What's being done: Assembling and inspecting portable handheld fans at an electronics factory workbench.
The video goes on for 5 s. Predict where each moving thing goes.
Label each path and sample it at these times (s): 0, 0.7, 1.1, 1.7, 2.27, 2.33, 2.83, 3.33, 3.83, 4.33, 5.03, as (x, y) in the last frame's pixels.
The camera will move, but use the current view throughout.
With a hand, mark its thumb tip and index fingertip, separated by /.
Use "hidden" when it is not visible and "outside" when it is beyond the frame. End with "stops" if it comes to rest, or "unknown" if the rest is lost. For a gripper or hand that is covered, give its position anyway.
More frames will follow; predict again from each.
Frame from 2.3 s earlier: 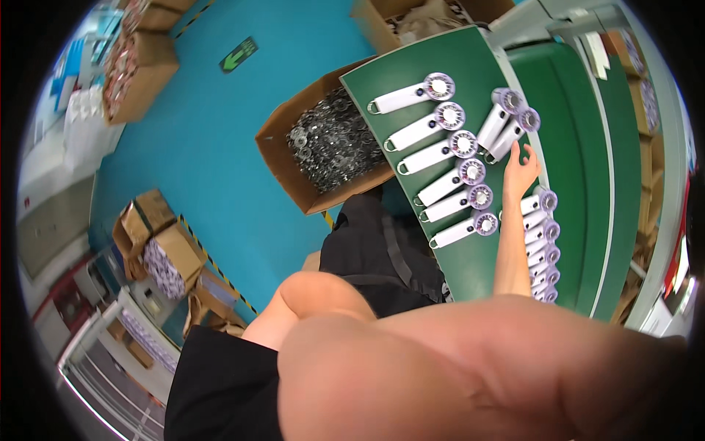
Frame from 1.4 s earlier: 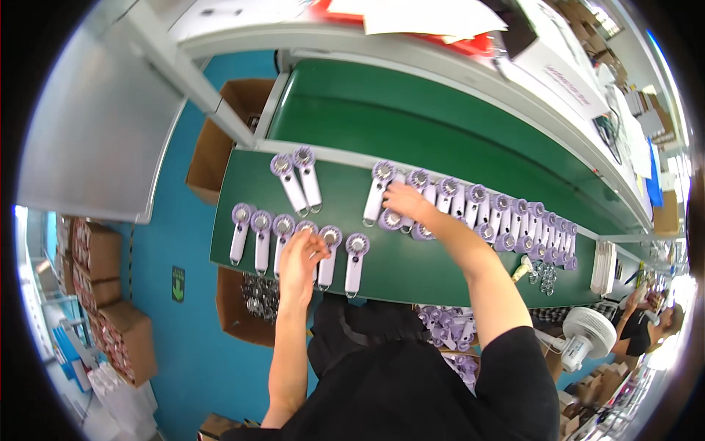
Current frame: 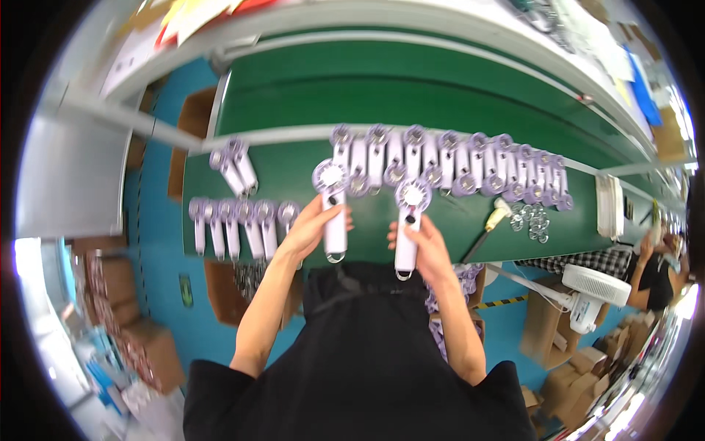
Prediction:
lavender handheld fan: (333, 207) (352, 245) (357, 241) (353, 245) (352, 245) (351, 245) (351, 243) (352, 240) (333, 229) (313, 227) (310, 228)
lavender handheld fan: (410, 226) (377, 260) (380, 263) (371, 268) (370, 266) (370, 266) (369, 260) (372, 256) (365, 237) (338, 235) (334, 232)
left hand: (338, 205)/(341, 197) (358, 245)/(359, 227) (363, 245)/(364, 226) (359, 248)/(361, 230) (359, 248)/(359, 229) (358, 247)/(359, 229) (356, 245)/(357, 226) (356, 243)/(357, 225) (344, 226)/(338, 224) (322, 228)/(306, 221) (317, 234)/(301, 222)
right hand: (406, 227)/(403, 214) (390, 243)/(388, 231) (392, 244)/(389, 231) (388, 246)/(385, 233) (387, 245)/(382, 232) (386, 245)/(381, 232) (384, 244)/(379, 232) (385, 243)/(379, 229) (362, 231)/(368, 227) (332, 233)/(348, 227) (330, 239)/(345, 228)

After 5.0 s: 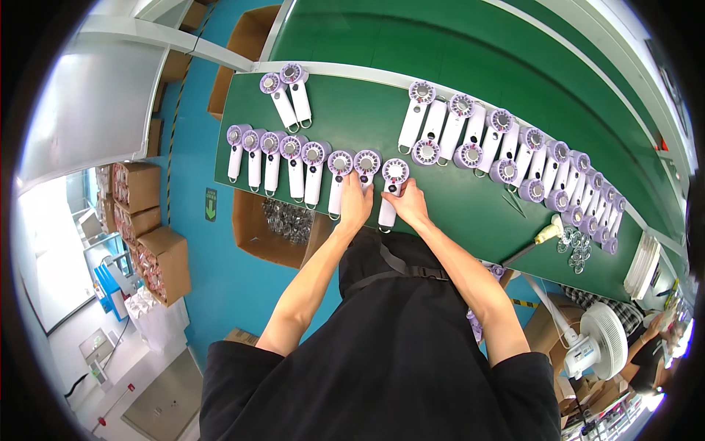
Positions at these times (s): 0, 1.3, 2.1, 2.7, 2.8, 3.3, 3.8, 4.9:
lavender handheld fan: (415, 115) (355, 103) (412, 214) (404, 232) (408, 234) (410, 236) (413, 236) (375, 226)
lavender handheld fan: (431, 133) (413, 131) (445, 242) (447, 257) (450, 260) (456, 260) (457, 258) (429, 149)
left hand: (370, 186)/(357, 168) (357, 104)/(354, 104) (422, 209)/(426, 191) (413, 226)/(419, 201) (416, 228)/(422, 202) (418, 232)/(425, 205) (420, 232)/(426, 206) (382, 226)/(386, 205)
right hand: (383, 195)/(402, 186) (405, 148)/(399, 130) (451, 225)/(454, 208) (449, 241)/(455, 225) (450, 244)/(456, 227) (457, 241)/(461, 224) (456, 241)/(460, 226) (433, 136)/(432, 129)

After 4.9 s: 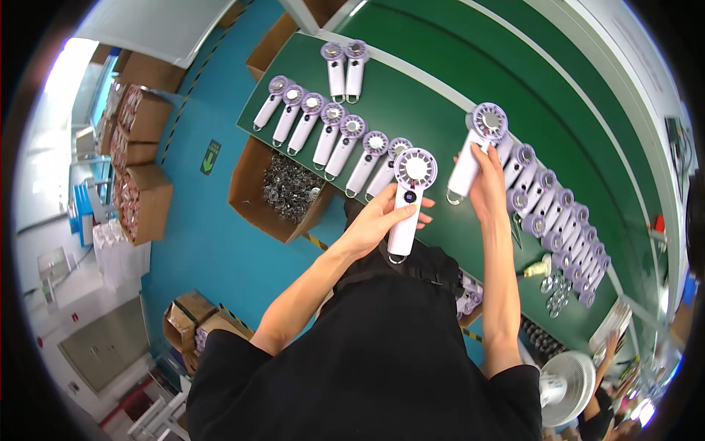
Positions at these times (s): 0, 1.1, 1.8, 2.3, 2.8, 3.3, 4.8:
lavender handheld fan: (409, 203) (315, 157) (429, 202) (435, 205) (428, 196) stops
lavender handheld fan: (476, 151) (376, 78) stops
lavender handheld fan: (486, 147) (486, 147) (486, 147) (486, 147) (486, 147) (486, 147) (467, 232)
lavender handheld fan: (499, 162) (499, 162) (499, 162) (499, 162) (499, 162) (493, 165) (489, 247)
left hand: (415, 206)/(419, 191) (321, 163)/(333, 152) (432, 205)/(436, 201) (439, 205)/(437, 200) (428, 204)/(417, 185) (468, 158)/(459, 141) (462, 231)/(465, 222)
right hand: (476, 145)/(474, 140) (400, 84)/(409, 83) (432, 230)/(431, 226) (423, 227)/(428, 225) (416, 218)/(426, 209) (494, 170)/(488, 161) (480, 247)/(482, 236)

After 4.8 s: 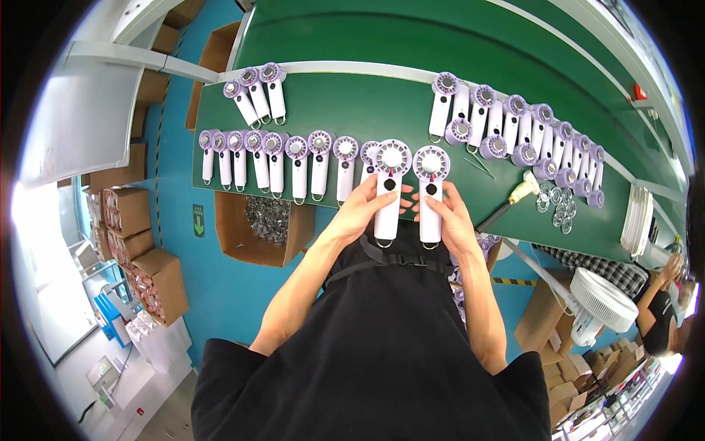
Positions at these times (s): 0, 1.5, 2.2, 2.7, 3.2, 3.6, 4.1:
lavender handheld fan: (389, 191) (364, 182) (282, 182) (241, 183) (287, 180) (345, 184) (397, 170)
lavender handheld fan: (431, 194) (421, 158) (310, 94) (291, 91) stops
lavender handheld fan: (441, 105) (441, 105) (441, 105) (441, 105) (450, 104) (441, 93) (481, 181)
left hand: (396, 191)/(401, 179) (375, 180)/(378, 165) unknown
right hand: (428, 197)/(429, 185) (424, 155)/(423, 146) (316, 91)/(328, 87) (339, 84)/(345, 80) (444, 101)/(462, 103) (432, 88)/(436, 88) (480, 182)/(475, 174)

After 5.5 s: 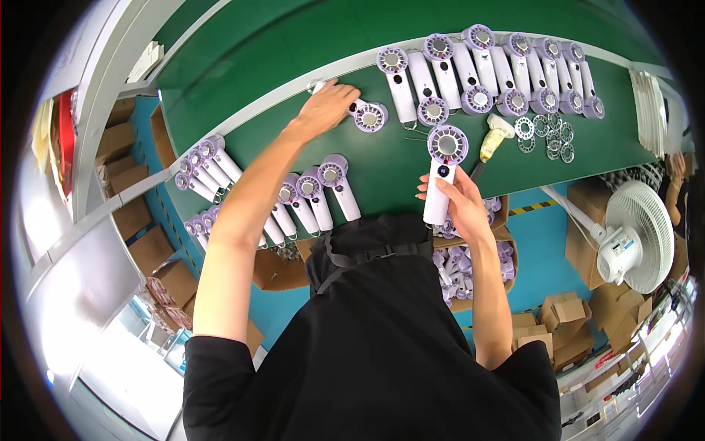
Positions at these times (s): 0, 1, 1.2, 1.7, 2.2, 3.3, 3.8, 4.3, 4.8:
lavender handheld fan: (442, 175) (360, 202) (358, 199) (350, 199) (347, 200) (338, 194) stops
lavender handheld fan: (352, 107) (303, 246) (303, 254) (297, 260) (273, 235) hidden hidden hidden hidden
lavender handheld fan: (399, 86) (399, 86) (399, 86) (399, 86) (399, 86) (399, 86) (402, 87) (263, 159) (293, 249)
lavender handheld fan: (426, 90) (426, 90) (426, 90) (426, 90) (426, 90) (426, 90) (428, 96) (381, 102) (364, 196)
left hand: (347, 110)/(356, 95) (314, 240)/(317, 219) (311, 249)/(315, 226) (305, 256)/(306, 231) (291, 225)/(284, 213) (320, 113)/(319, 111) (424, 85)/(408, 86) (293, 143)/(294, 133) (326, 221)/(326, 202)
right hand: (439, 180)/(433, 167) (384, 170)/(378, 163) (379, 171)/(375, 165) (374, 172)/(370, 160) (370, 173)/(367, 163) (451, 90)/(435, 76) (441, 90)/(422, 88) (413, 105)/(393, 86) (378, 184)/(372, 171)

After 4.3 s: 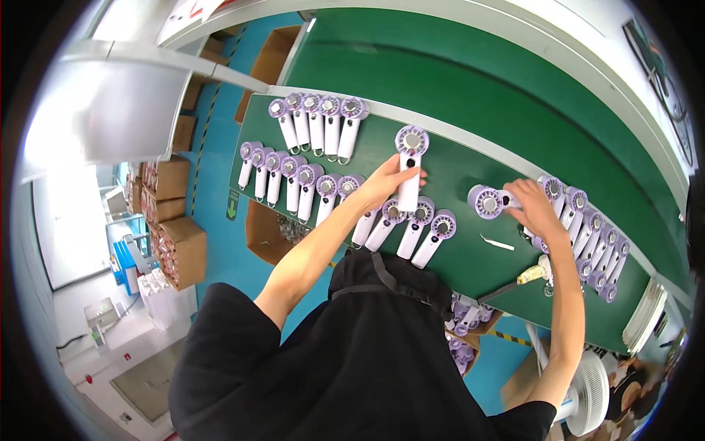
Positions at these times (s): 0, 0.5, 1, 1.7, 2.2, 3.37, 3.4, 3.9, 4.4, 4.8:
lavender handheld fan: (410, 169) (382, 252) (409, 286) (410, 296) (408, 301) (393, 307) stops
lavender handheld fan: (504, 201) (449, 252) (442, 290) (446, 296) (443, 301) (436, 303) stops
left hand: (417, 169)/(418, 161) (398, 247)/(405, 232) (419, 276)/(428, 262) (422, 283)/(430, 268) (419, 288)/(428, 266) (410, 292)/(420, 272) (410, 292)/(420, 272) (408, 293)/(419, 271) stops
right hand: (510, 214)/(509, 190) (450, 248)/(450, 235) (443, 282)/(443, 268) (447, 288)/(448, 271) (443, 291)/(447, 272) (439, 294)/(440, 271) stops

